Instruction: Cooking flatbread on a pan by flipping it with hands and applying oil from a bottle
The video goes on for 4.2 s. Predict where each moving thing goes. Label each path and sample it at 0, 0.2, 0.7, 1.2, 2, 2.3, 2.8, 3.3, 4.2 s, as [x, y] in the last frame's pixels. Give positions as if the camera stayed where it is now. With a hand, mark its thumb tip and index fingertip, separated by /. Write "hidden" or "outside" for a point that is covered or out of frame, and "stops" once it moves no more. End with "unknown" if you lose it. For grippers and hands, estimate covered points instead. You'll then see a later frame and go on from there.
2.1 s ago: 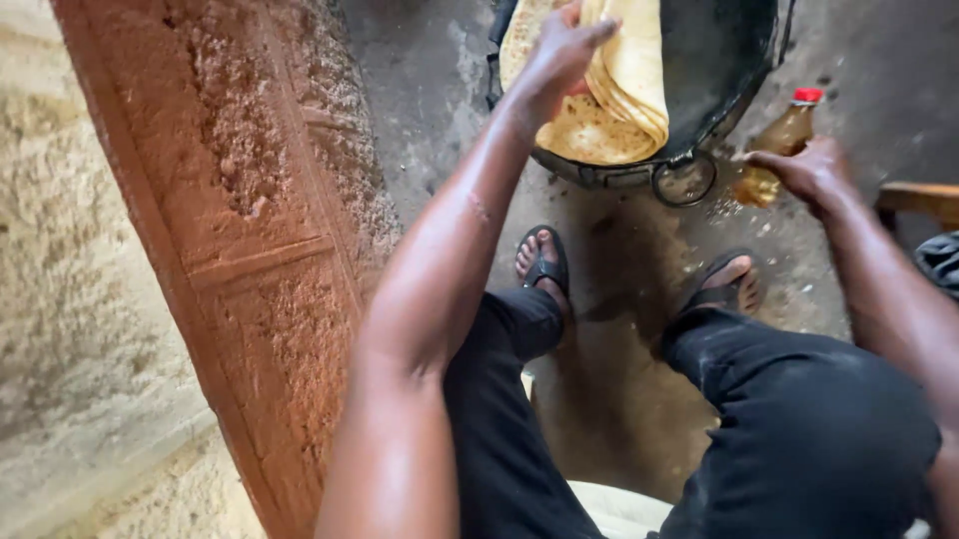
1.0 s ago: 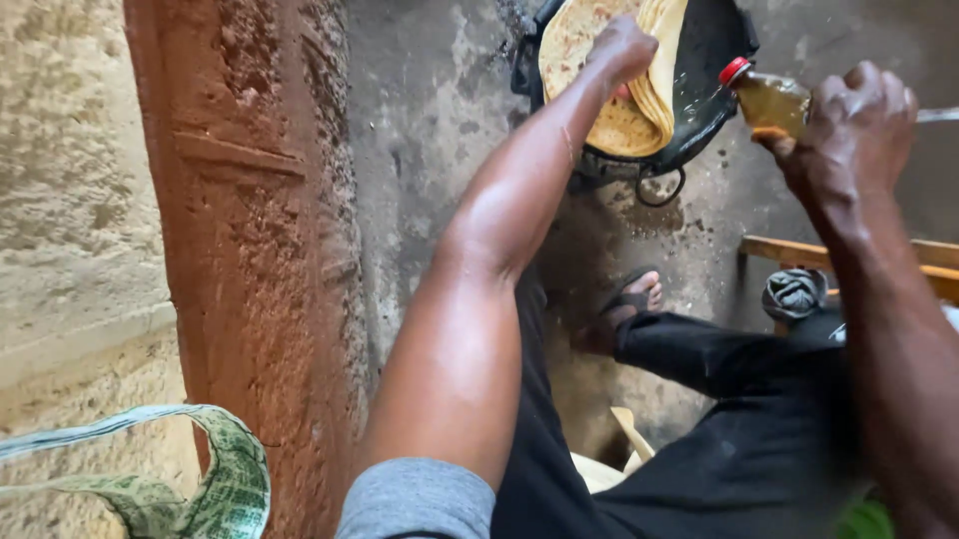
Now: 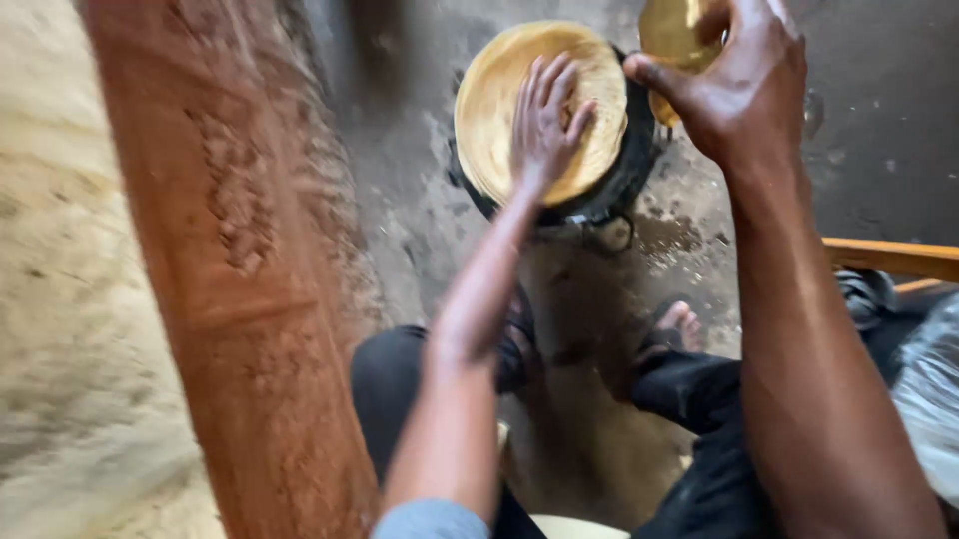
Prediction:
stack of round flatbreads: [541, 114] [540, 133] [543, 131] [534, 125] [543, 130] [536, 129] [542, 129] [542, 117] [541, 133]
oil bottle with red cap: [682, 37] [693, 6] [667, 14] [667, 14] outside outside outside outside [714, 18]
metal spoon: [811, 111] [810, 103] [796, 101] [795, 99] [803, 92] [801, 104] [800, 109] [800, 113] [823, 125]
left hand: [596, 110]/[576, 68] [602, 121]/[589, 74] [601, 142]/[602, 88] [600, 113]/[581, 63] [601, 116]/[579, 65] [595, 125]/[584, 70] [598, 132]/[594, 75] [601, 140]/[595, 81] [603, 128]/[589, 74]
right hand: [629, 67]/[704, 47] [637, 47]/[712, 19] [614, 44]/[697, 20] [616, 37]/[689, 16] [621, 54]/[694, 16] [633, 46]/outside [654, 26]/outside [642, 39]/[715, 5] [664, 48]/[741, 11]

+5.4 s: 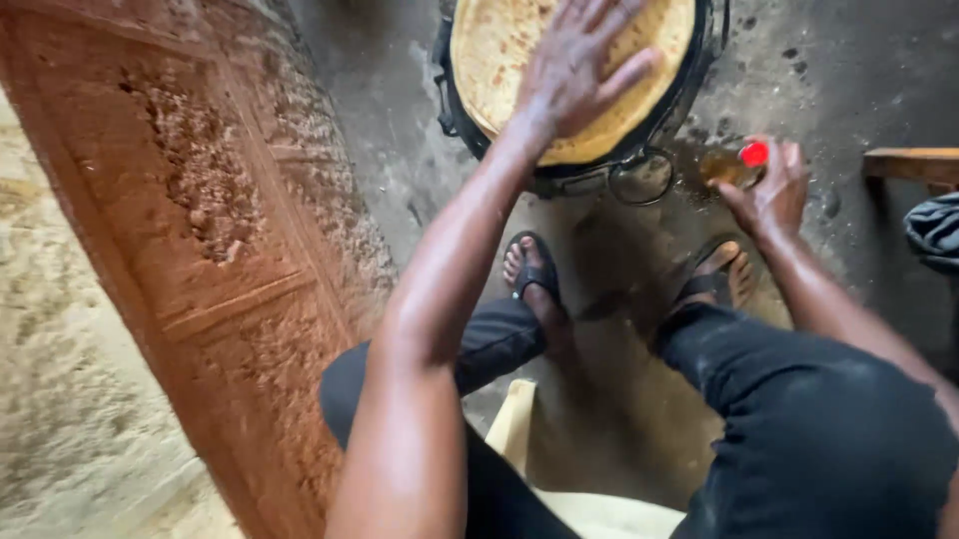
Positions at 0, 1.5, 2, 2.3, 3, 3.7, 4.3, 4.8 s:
stack of round flatbreads: [572, 52] [557, 45] [557, 40] [565, 42] [575, 27] [575, 33] [569, 35] [581, 36]
left hand: [662, 52]/outside [617, 69]/outside [633, 18]/outside [641, 50]/outside [632, 53]/outside [660, 70]/outside [625, 58]/[647, 8] [659, 77]/[662, 24]
right hand: [711, 187]/[761, 143] outside outside outside outside outside outside outside

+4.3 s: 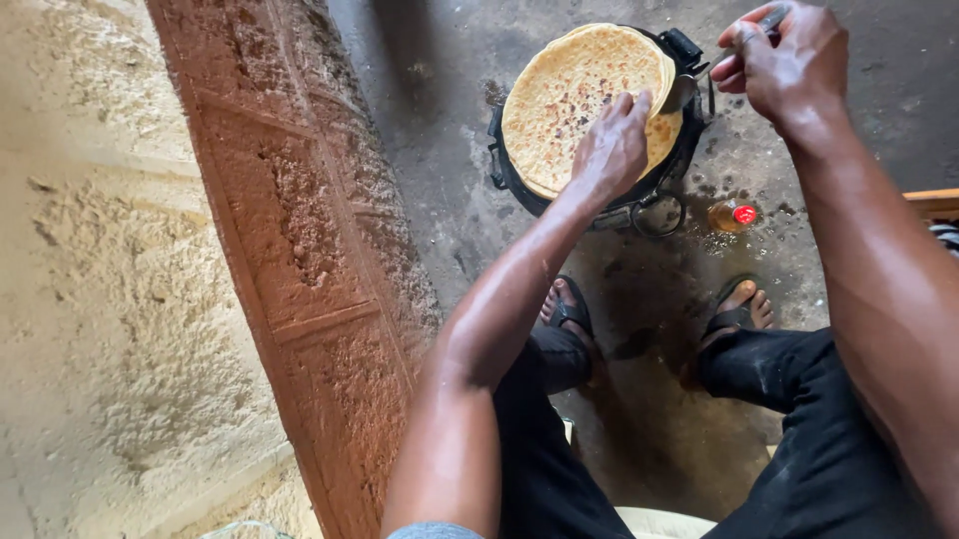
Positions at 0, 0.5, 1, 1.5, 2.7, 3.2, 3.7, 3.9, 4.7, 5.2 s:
stack of round flatbreads: [587, 112] [597, 112] [583, 110] [584, 121] [582, 125] [552, 133] [585, 123] stops
metal spoon: [712, 66] [722, 54] outside [718, 26] [698, 74] [638, 15] outside [724, 51] [723, 84] [723, 90]
left hand: [633, 126]/[647, 90] [662, 137]/[660, 101] [652, 100]/[626, 61] [644, 124]/[630, 73] [561, 76]/[574, 69] [540, 116]/[540, 104] [635, 105]/[615, 96] [629, 106]/[608, 93] [656, 122]/[628, 98] [654, 127]/[635, 106]
right hand: [734, 30]/[720, 43] [740, 23]/[730, 34] outside outside [741, 31]/[706, 60] outside outside outside/[739, 24] [780, 11]/[741, 49] [776, 13]/[746, 50]

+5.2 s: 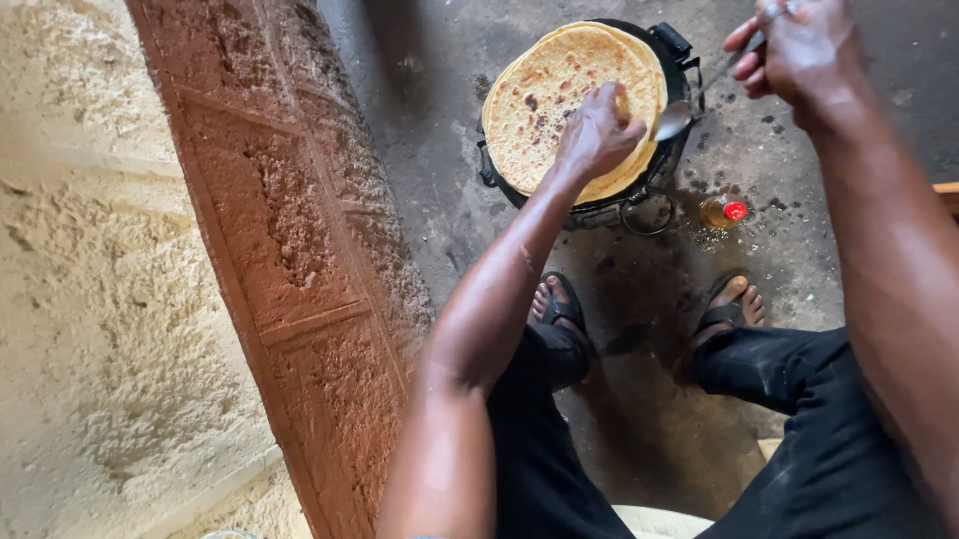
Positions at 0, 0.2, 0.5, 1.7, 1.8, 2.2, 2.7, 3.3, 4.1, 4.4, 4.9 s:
metal spoon: [710, 82] [691, 52] [690, 54] outside outside [703, 4] [706, 45] [693, 84] [686, 47] [686, 44] [707, 12]
left hand: [642, 120]/[624, 99] [669, 121]/[624, 89] [629, 103]/[621, 72] [638, 105]/[628, 57] [632, 85]/[604, 46] [624, 97]/[598, 49] [629, 123]/[615, 68] [588, 104]/[564, 81] [619, 104]/[621, 72] [627, 118]/[634, 77] [633, 127]/[628, 74]
right hand: [762, 4]/[733, 43] outside/[708, 25] [727, 14]/[709, 27] outside outside outside/[721, 2] outside/[717, 8] [726, 3]/[704, 49] [715, 4]/[711, 13] [713, 7]/[709, 14] outside

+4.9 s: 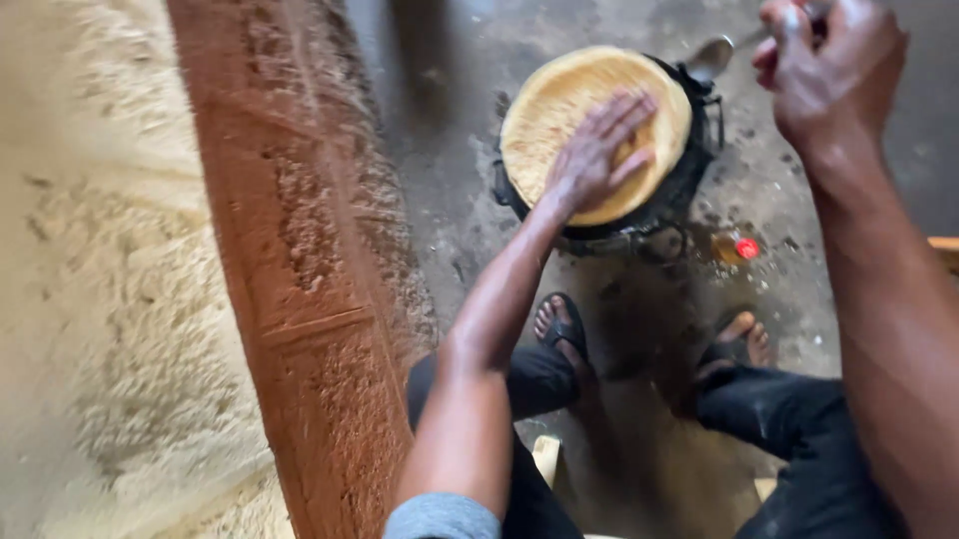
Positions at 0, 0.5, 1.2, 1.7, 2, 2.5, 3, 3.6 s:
stack of round flatbreads: [595, 135] [582, 133] [582, 123] [592, 141] [592, 141] [548, 146] [568, 143] [589, 140]
metal spoon: [734, 48] [728, 67] [723, 66] [716, 65] [717, 100] [625, 97] [641, 114] [669, 85]
left hand: [652, 153]/[650, 101] [635, 132]/[614, 86] [641, 141]/[627, 91] [580, 110]/[564, 93] [564, 83]/[579, 82] [523, 124]/[539, 125] [595, 115]/[602, 121] [588, 136]/[603, 129]
right hand: [781, 7]/[760, 20] [772, 9]/[741, 39] [765, 20]/[734, 53] [748, 38]/[728, 52] [766, 55]/[734, 81] [667, 56]/[640, 81] [659, 80]/[640, 106] [733, 36]/[699, 61]

